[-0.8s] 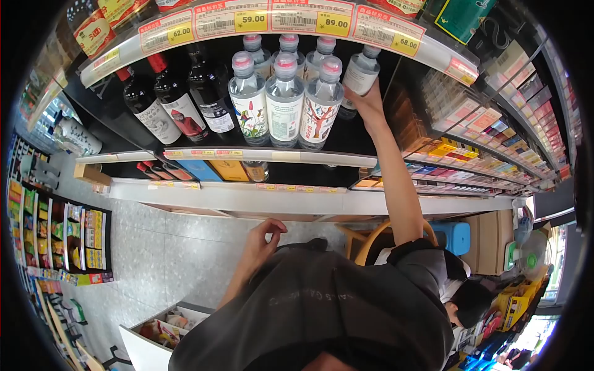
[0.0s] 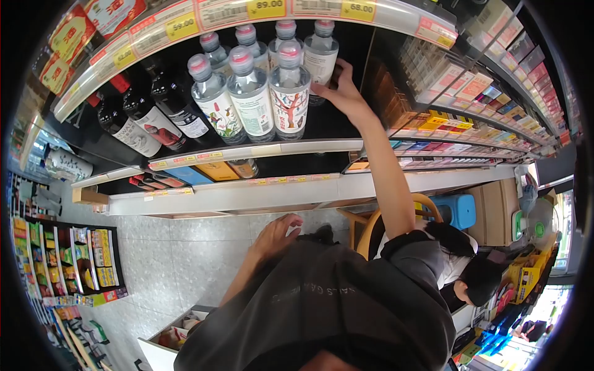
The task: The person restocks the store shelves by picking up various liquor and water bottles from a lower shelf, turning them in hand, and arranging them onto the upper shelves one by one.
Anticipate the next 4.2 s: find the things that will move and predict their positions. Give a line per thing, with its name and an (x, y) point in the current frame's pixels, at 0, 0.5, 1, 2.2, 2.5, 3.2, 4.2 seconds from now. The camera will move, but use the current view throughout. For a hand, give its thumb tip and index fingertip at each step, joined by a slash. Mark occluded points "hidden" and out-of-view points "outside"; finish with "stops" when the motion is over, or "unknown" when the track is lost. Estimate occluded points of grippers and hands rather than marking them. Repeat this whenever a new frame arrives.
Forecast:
clear water bottle with winter tree label and pink cap: hidden hidden (321, 155) (306, 212) (304, 208) (305, 199) (304, 199)
left hand: (297, 231)/(298, 222) (319, 151)/(313, 141) (320, 150)/(318, 142) (283, 164)/(291, 172) (298, 160)/(308, 170) (310, 158)/(310, 149) (289, 151)/(313, 148)
right hand: (316, 86)/(333, 63) (310, 234)/(308, 226) (322, 233)/(319, 224) (339, 213)/(285, 220) (326, 218)/(290, 214) (302, 215)/(303, 199) (329, 212)/(288, 214)

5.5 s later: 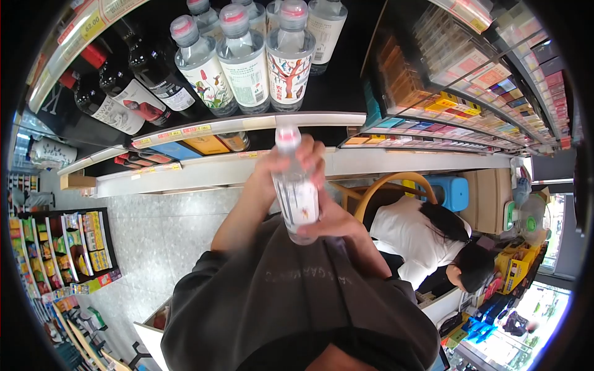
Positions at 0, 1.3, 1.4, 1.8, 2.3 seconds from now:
clear water bottle with winter tree label and pink cap: (297, 192) (345, 60) (342, 59) (339, 64) (339, 67)
left hand: (281, 172)/(296, 162) (216, 271)/(275, 278) (198, 323)/(294, 358) (158, 353)/outside (132, 342)/outside
right hand: (300, 231)/(294, 181) (329, 68)/(346, 46) (325, 66)/(348, 43) (324, 72)/(351, 48) (323, 71)/(354, 50)

